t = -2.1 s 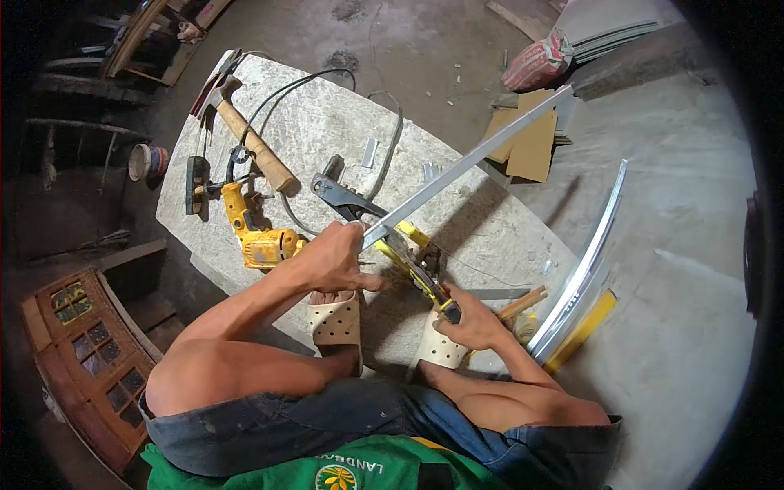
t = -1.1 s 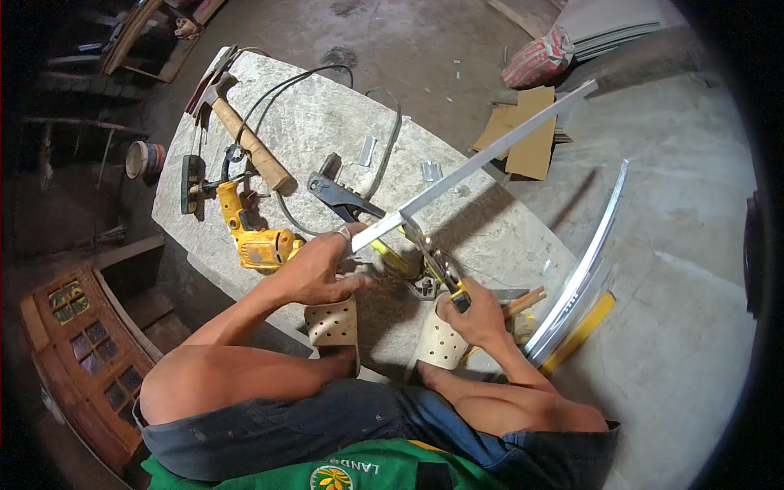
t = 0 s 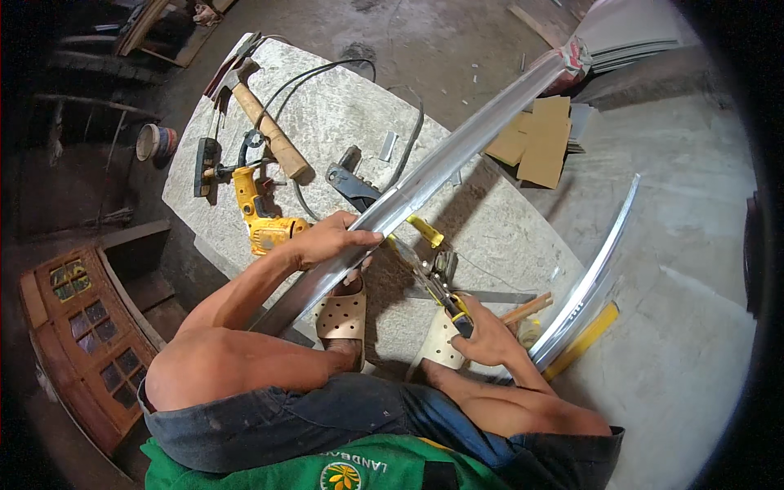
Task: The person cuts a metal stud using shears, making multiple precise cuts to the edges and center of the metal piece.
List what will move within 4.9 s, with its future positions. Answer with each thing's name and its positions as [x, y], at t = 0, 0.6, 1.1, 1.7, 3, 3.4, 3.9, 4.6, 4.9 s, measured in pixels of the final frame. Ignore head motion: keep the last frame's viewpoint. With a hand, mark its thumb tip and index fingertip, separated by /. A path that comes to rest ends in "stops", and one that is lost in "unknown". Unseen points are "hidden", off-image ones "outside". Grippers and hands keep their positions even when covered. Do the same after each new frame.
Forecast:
silver metal stud: [392, 211] [398, 212] [409, 217] [413, 216] [405, 195] [399, 185] [403, 185] [408, 196] [409, 199]
yellow and black tin snips: [439, 292] [435, 290] [433, 291] [429, 292] [440, 290] [448, 284] [438, 281] [434, 273] [434, 274]
left hand: [380, 235]/[372, 245] [384, 241]/[367, 251] [381, 246]/[374, 233] [374, 245]/[379, 227] [362, 215]/[352, 230] [370, 208]/[357, 225] [378, 206]/[364, 221] [384, 216]/[370, 226] [384, 221]/[375, 226]
right hand: [455, 336]/[459, 296] [452, 333]/[464, 292] [446, 332]/[454, 302] [432, 321]/[447, 299] [446, 330]/[451, 301] [452, 327]/[457, 293] [450, 322]/[450, 277] stops

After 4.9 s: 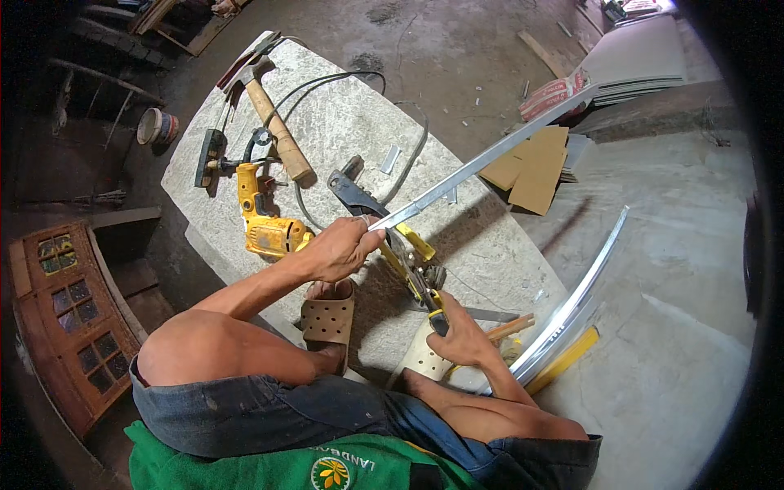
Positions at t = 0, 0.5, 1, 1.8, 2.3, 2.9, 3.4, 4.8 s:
silver metal stud: [407, 212] [408, 218] [405, 225] [391, 228] [374, 221] [389, 232] [386, 240] [413, 223]
yellow and black tin snips: [423, 287] [422, 292] [418, 303] [412, 297] [439, 300] [420, 297] [435, 290] [451, 281]
left hand: [381, 231]/[371, 235] [386, 242]/[373, 228] [398, 261]/[368, 234] [390, 262]/[357, 249] [367, 258]/[368, 224] [368, 261]/[370, 236] [386, 285]/[375, 271] [392, 235]/[391, 224]
right hand: [433, 332]/[439, 288] [424, 323]/[437, 304] [422, 335]/[427, 305] [415, 319]/[428, 294] [442, 341]/[453, 302] [426, 336]/[439, 313] [445, 325]/[462, 279] [453, 322]/[466, 267]

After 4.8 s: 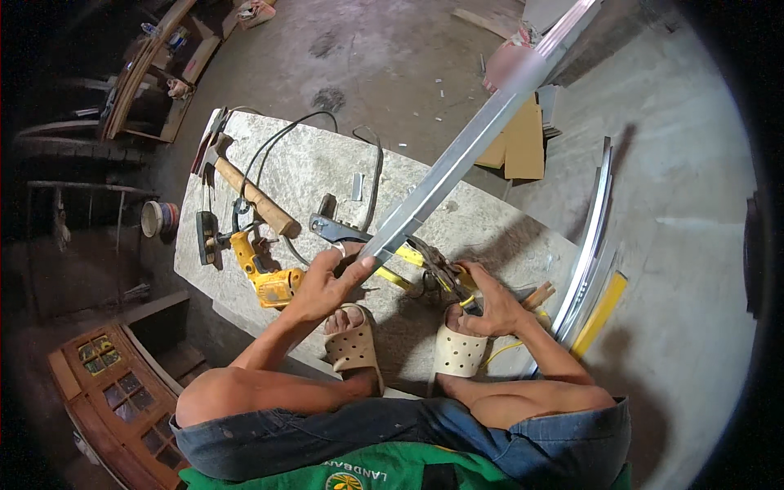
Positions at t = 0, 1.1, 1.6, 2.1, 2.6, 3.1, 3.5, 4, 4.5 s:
silver metal stud: [387, 239] [384, 226] [367, 94] [494, 27] [510, 46] [501, 39] [491, 39] [486, 48] [475, 50]
yellow and black tin snips: [448, 278] [454, 286] [449, 251] [431, 147] [441, 173] [448, 148] [442, 144] [440, 138] [439, 120]
left hand: [368, 257]/[370, 246] [374, 275]/[353, 235] [357, 198]/[375, 174] [495, 144]/[472, 132] [505, 151]/[484, 145] [501, 139]/[485, 136] [489, 138]/[475, 134] [477, 141]/[463, 138] [466, 137]/[449, 139]
right hand: [462, 317]/[459, 260] [463, 325]/[476, 305] [441, 288]/[445, 260] [394, 202]/[424, 150] [387, 203]/[435, 149] [401, 197]/[439, 149] [406, 190]/[433, 155] [382, 188]/[421, 168] [385, 173]/[396, 154]

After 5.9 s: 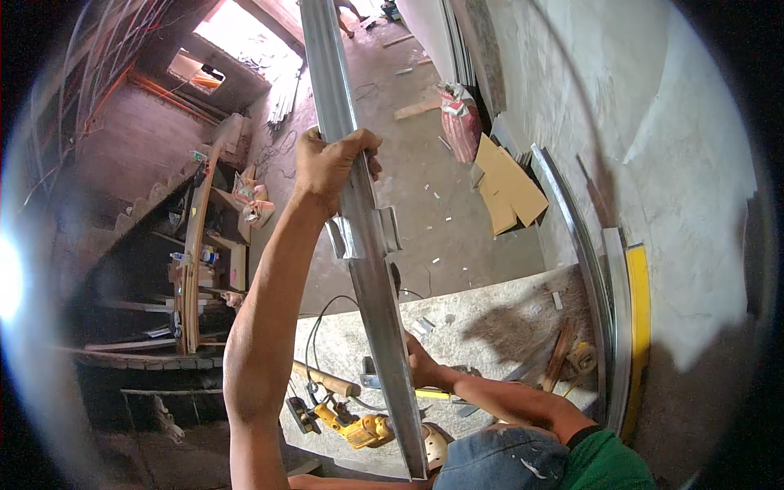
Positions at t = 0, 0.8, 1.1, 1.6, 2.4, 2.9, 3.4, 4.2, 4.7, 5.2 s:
silver metal stud: [364, 233] [364, 232] [368, 231] [369, 232] [376, 233] [381, 233] [387, 234] [390, 236] stops
yellow and black tin snips: [397, 284] [394, 271] [398, 270] [403, 284] [407, 283] [411, 289] [416, 264] [419, 276] [419, 276] [420, 286]
left hand: [374, 135]/[369, 140] [375, 137]/[366, 142] [379, 136]/[370, 143] [382, 139]/[373, 146] [388, 140]/[379, 147] [393, 141]/[385, 147] [401, 139]/[394, 147] [405, 141]/[397, 150] stops
right hand: [378, 365]/[374, 338] [373, 345]/[372, 318] [377, 340]/[378, 324] [381, 342]/[389, 323] [383, 347]/[389, 320] [387, 339]/[393, 317] [387, 340]/[390, 321] [393, 335]/[393, 313] [390, 337]/[392, 310] [397, 326]/[405, 305]

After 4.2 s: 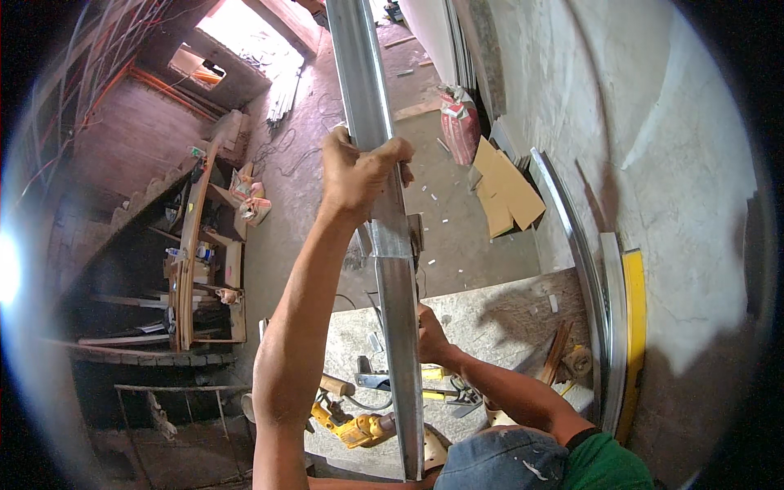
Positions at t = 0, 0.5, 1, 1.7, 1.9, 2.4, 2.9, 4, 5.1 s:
silver metal stud: [390, 234] [390, 235] [388, 239] [383, 243] [380, 247] [383, 249] [329, 265] [356, 377] [379, 382]
yellow and black tin snips: [416, 276] [417, 276] [417, 285] [414, 281] [412, 281] [416, 281] [469, 279] [468, 353] [481, 365]
left hand: [407, 140]/[398, 149] [407, 141]/[399, 150] [405, 145]/[396, 151] [397, 149]/[393, 156] [394, 153]/[390, 159] [399, 159]/[394, 163] [364, 186]/[347, 181] [399, 407]/[406, 396] [342, 369]/[348, 380]
right hand: [389, 335]/[390, 312] [387, 336]/[389, 309] [394, 325]/[402, 304] [400, 321]/[406, 307] [396, 324]/[401, 309] [399, 317]/[407, 307] [446, 304]/[448, 303] [489, 391]/[498, 366] [501, 399]/[505, 378]

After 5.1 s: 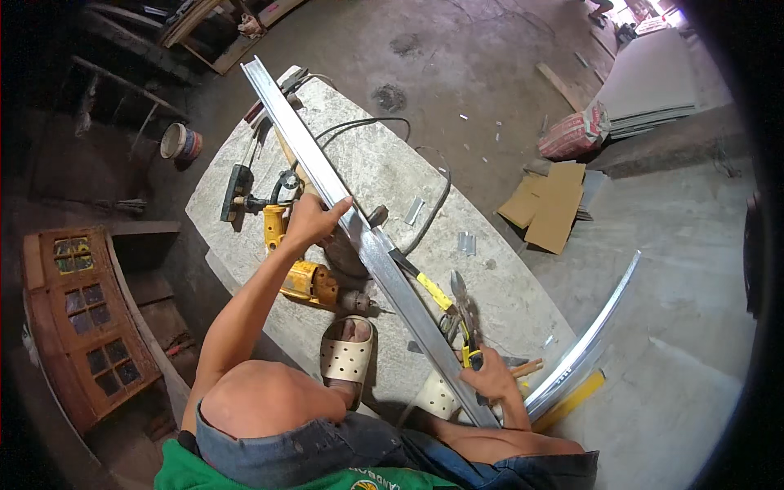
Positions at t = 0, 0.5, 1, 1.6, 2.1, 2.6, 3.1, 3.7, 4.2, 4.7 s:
silver metal stud: [368, 245] [375, 241] [426, 231] [445, 243] [471, 239] [472, 235] [470, 235] [463, 234] [466, 234] [458, 231]
yellow and black tin snips: [467, 323] [505, 309] [495, 303] [481, 308] [487, 290] [488, 294] [488, 292] [482, 291] stops
left hand: [346, 197]/[334, 211] [331, 184]/[335, 180] [392, 85]/[390, 112] [467, 111]/[437, 114] [496, 116]/[471, 119] [499, 116]/[473, 122] [493, 116]/[470, 127] [483, 116]/[462, 129] [486, 123]/[464, 122] [474, 122]/[453, 122]
right hand: [461, 369]/[469, 351] [495, 356]/[501, 335] [485, 338]/[499, 298] [464, 348]/[487, 295] [458, 331]/[475, 285] [467, 334]/[486, 287] [469, 329]/[483, 295] [473, 321]/[480, 299] [473, 320]/[480, 292] [473, 317]/[478, 290]

